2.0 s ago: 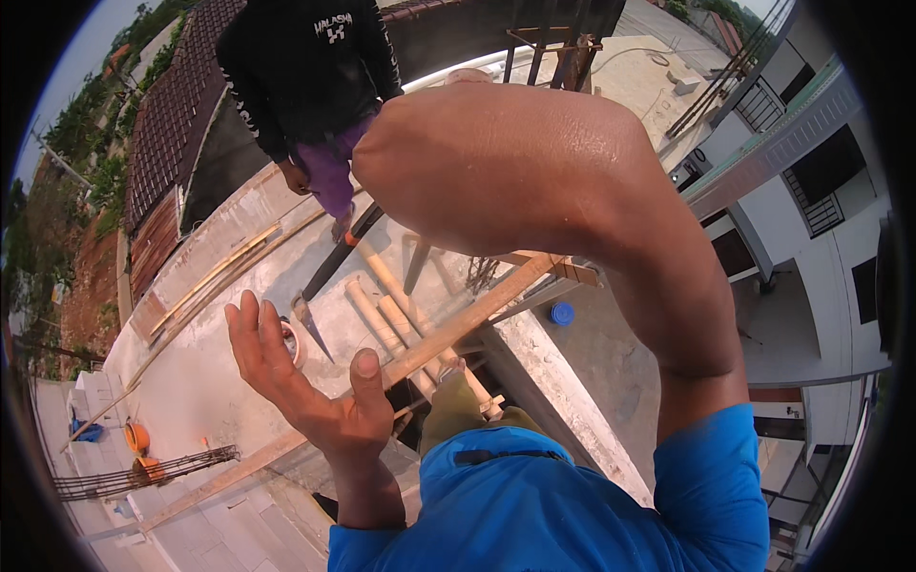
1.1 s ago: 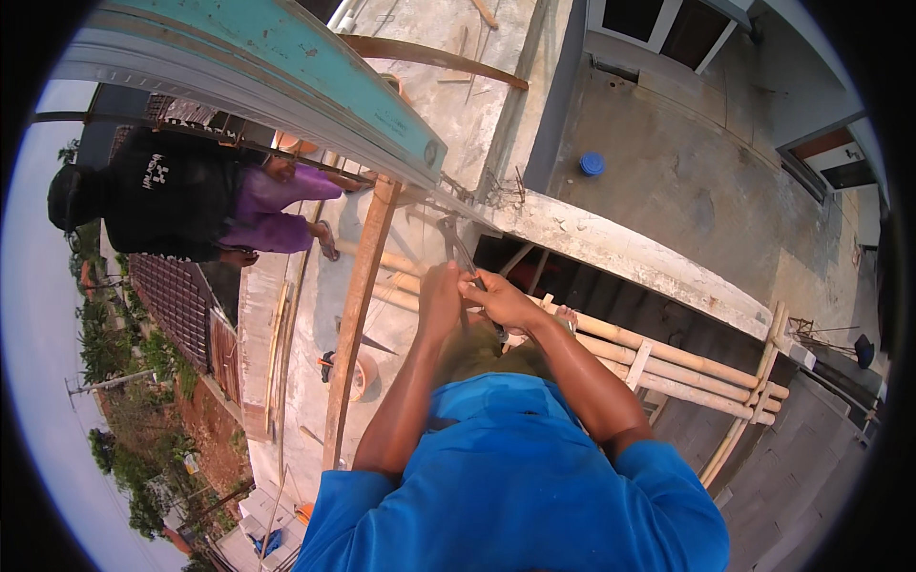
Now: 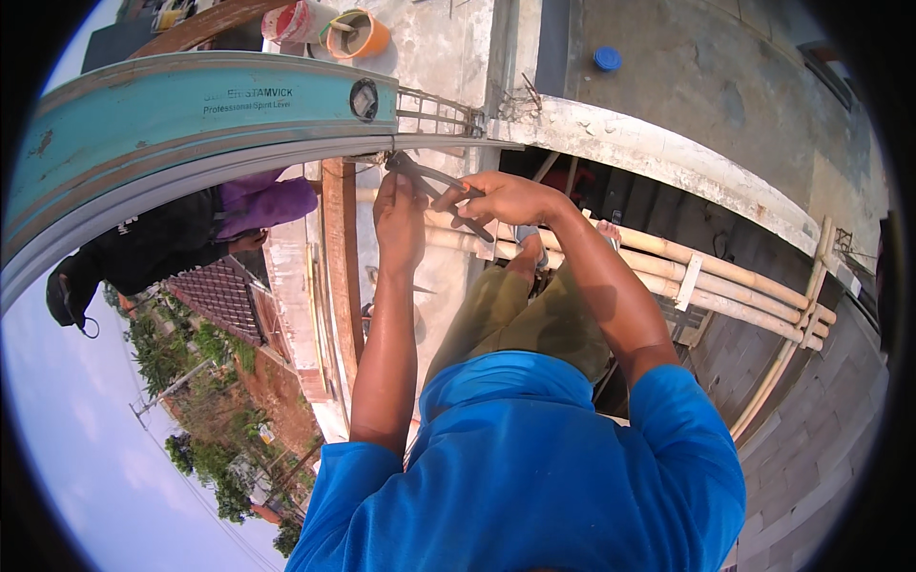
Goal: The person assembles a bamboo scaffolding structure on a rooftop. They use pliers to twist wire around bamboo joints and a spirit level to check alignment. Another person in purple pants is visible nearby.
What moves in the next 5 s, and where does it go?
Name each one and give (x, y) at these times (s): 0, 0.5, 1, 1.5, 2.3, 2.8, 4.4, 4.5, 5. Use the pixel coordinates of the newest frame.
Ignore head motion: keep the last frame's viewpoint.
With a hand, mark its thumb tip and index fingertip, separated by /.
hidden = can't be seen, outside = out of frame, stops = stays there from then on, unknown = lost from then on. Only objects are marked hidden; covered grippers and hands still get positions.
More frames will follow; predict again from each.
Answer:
dark metal pliers: (434, 189) (439, 183) (438, 197) (413, 170) (422, 181) (413, 176) (419, 190) (416, 189) (432, 189)
left hand: (400, 176)/(414, 180) (419, 178)/(428, 154) (428, 159)/(436, 173) (427, 157)/(424, 167) (455, 171)/(441, 181) (444, 165)/(436, 177) (444, 175)/(431, 186) (440, 178)/(427, 186) (446, 164)/(448, 170)
right hand: (462, 212)/(441, 208) (454, 224)/(459, 204) (462, 246)/(464, 188) (418, 191)/(419, 179) (446, 218)/(450, 205) (425, 215)/(426, 191) (448, 240)/(451, 219) (433, 228)/(432, 211) (444, 232)/(458, 226)

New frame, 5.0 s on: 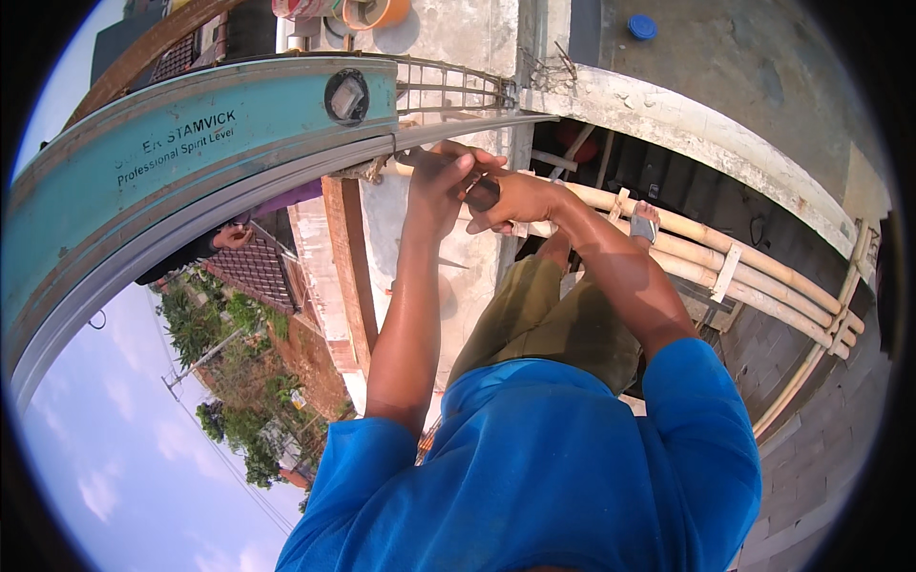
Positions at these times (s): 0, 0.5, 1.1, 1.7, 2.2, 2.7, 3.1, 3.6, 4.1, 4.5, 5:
dark metal pliers: (455, 177) (481, 178) (467, 186) (455, 163) (472, 187) (447, 163) (450, 161) (446, 157) (459, 178) (470, 193) (441, 159)
left hand: (469, 151)/(472, 156) (477, 144)/(465, 155) (469, 154)/(460, 173) (462, 136)/(456, 149) (479, 144)/(466, 173) (473, 142)/(463, 157) (474, 137)/(463, 153) (470, 142)/(450, 154) (463, 146)/(462, 161) (479, 146)/(465, 161) (469, 138)/(451, 144)
right hand: (470, 223)/(486, 215) (495, 201)/(508, 176) (504, 220)/(505, 192) (463, 174)/(462, 158) (502, 233)/(502, 227) (466, 184)/(479, 164) (480, 197)/(487, 183) (460, 187)/(451, 169) (483, 230)/(493, 224) (499, 236)/(513, 176) (481, 173)/(486, 161)

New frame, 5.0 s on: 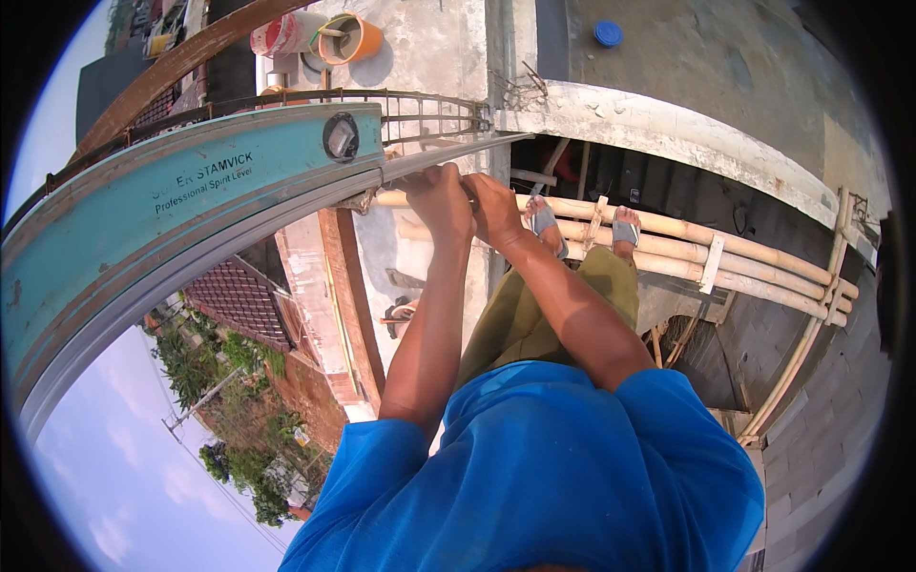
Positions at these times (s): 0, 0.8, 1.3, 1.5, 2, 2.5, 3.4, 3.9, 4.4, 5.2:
dark metal pliers: (422, 187) (452, 211) (501, 268) (481, 275) (213, 391) (187, 294) (220, 263) (228, 265) (255, 261) outside
left hand: (446, 165)/(430, 173) (452, 176)/(442, 207) (440, 186)/(462, 222) (426, 240)/(456, 238) (177, 354)/(179, 362) (185, 287)/(180, 286) (225, 290)/(222, 256) (204, 276)/(208, 244) (259, 262)/(242, 256) (263, 242)/(260, 236)
right hand: (460, 197)/(464, 185) (466, 261)/(484, 251) (484, 288)/(498, 283) (490, 325)/(504, 326) (269, 441)/(254, 374) (463, 264)/(465, 236) (316, 189)/(330, 52) (287, 213)/(272, 35) (295, 206)/(318, 54) (184, 256)/outside

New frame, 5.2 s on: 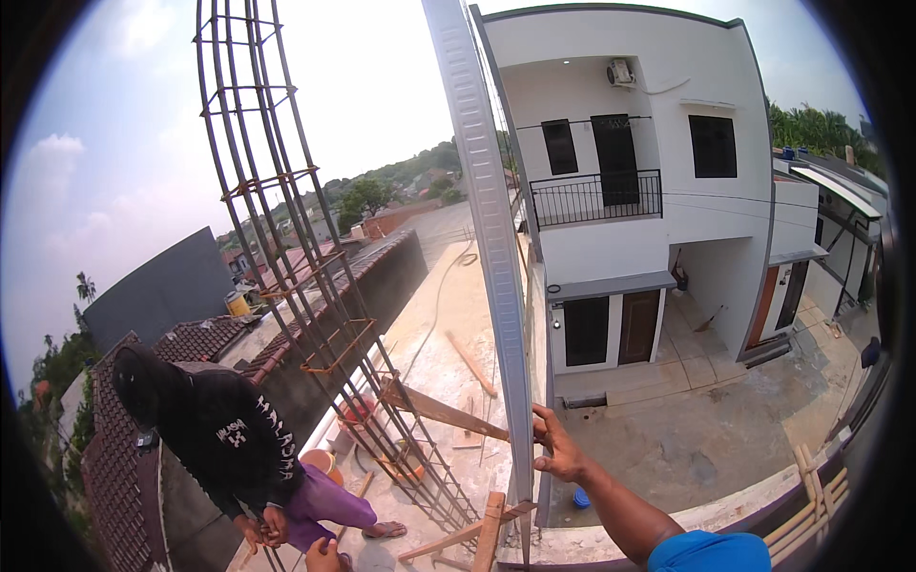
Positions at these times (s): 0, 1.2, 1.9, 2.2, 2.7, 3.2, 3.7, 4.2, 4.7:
turquoise spirit level: hidden (386, 245) (373, 254) (371, 266) (369, 339) (495, 466) stops
left hand: (335, 543)/(325, 539) (429, 30)/(330, 4) (395, 43)/(321, 13) (407, 51)/(317, 15) (295, 156)/(234, 111) (599, 571)/(594, 570) unknown
right hand: (534, 464)/(527, 405) (488, 454)/(486, 373) (497, 453)/(490, 369) (500, 453)/(491, 372) (514, 452)/(502, 387) (618, 530)/(618, 529) (667, 558)/(666, 556) (621, 522)/(621, 518) outside

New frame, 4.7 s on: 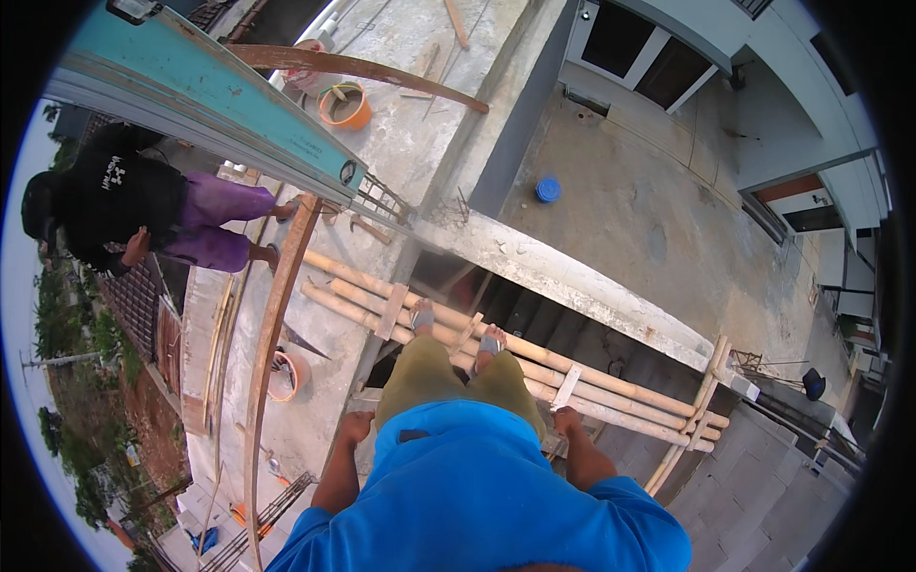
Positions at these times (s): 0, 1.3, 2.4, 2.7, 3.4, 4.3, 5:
turquoise spirit level: (179, 60) outside (580, 249) (542, 398) (458, 370) (362, 274) (332, 267)
left hand: (371, 409)/(371, 413) (382, 382)/(384, 380) (363, 344)/(366, 350) (415, 336)/(416, 333) (441, 340)/(452, 329) (381, 283)/(390, 272) (358, 271)/(343, 278)
right hand: (549, 415)/(553, 411) outside (589, 288)/(606, 286) (546, 405)/(566, 400) (494, 358)/(495, 335) (418, 303)/(424, 286) (395, 300)/(384, 282)

